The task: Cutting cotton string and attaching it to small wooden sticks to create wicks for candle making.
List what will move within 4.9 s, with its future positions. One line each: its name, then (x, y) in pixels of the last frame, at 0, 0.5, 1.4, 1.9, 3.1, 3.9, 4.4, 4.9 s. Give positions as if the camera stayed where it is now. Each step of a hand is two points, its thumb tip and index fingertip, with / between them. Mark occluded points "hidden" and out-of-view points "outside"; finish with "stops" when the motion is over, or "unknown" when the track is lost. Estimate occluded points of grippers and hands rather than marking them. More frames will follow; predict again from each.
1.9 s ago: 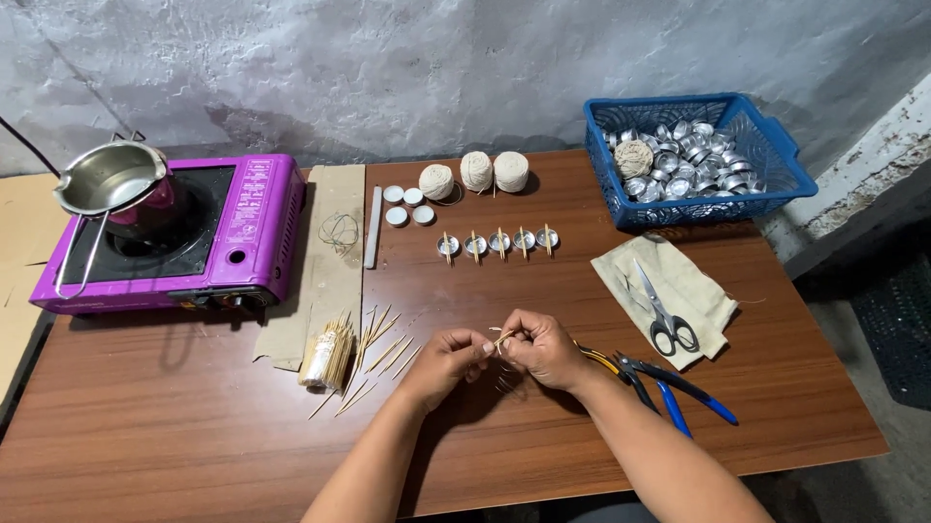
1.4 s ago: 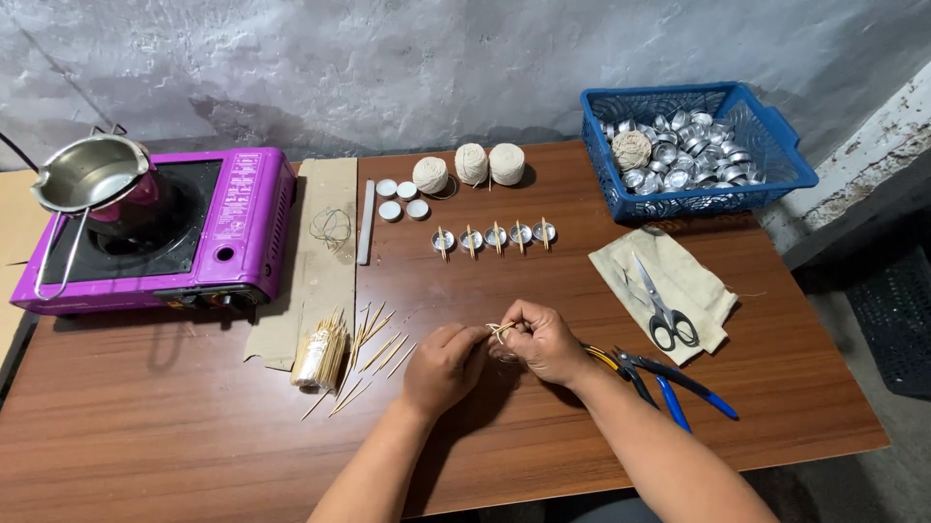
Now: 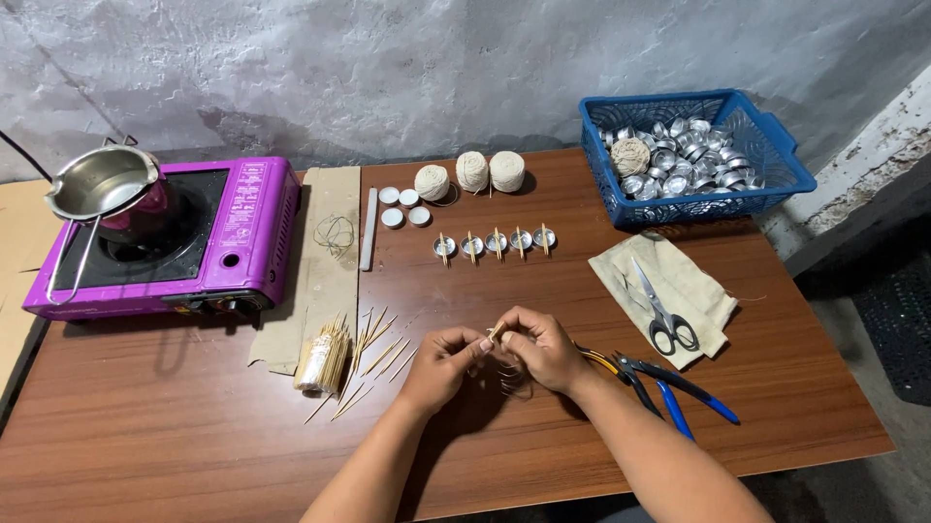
right hand: (501, 338)/(493, 338) (502, 333)/(492, 328) (494, 334)/(482, 320) (491, 343)/(488, 337) (497, 335)/(491, 327) (501, 336)/(497, 332) (496, 333)/(490, 329) (496, 330)/(495, 335)

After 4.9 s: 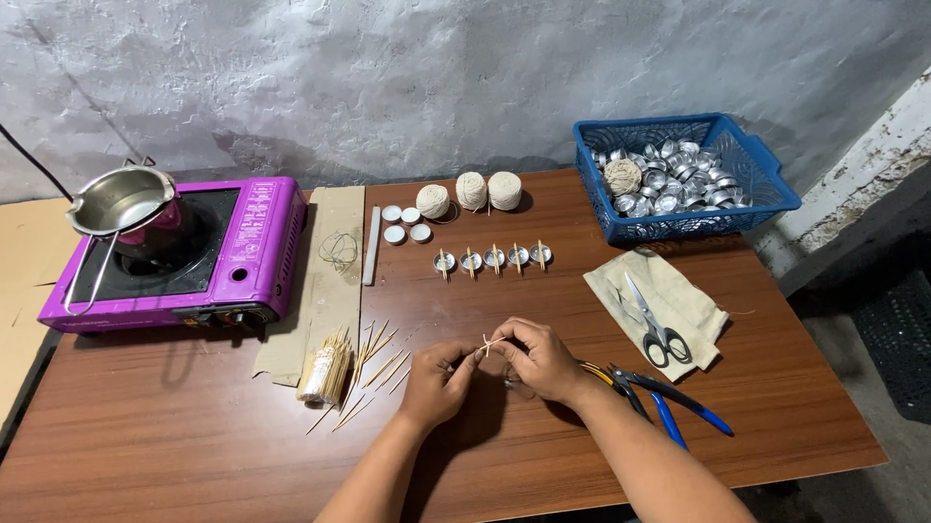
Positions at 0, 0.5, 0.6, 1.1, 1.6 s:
right hand: (494, 342)/(493, 346) (495, 341)/(488, 343) (496, 342)/(488, 344) (491, 340)/(483, 342) (575, 303)/(564, 288)

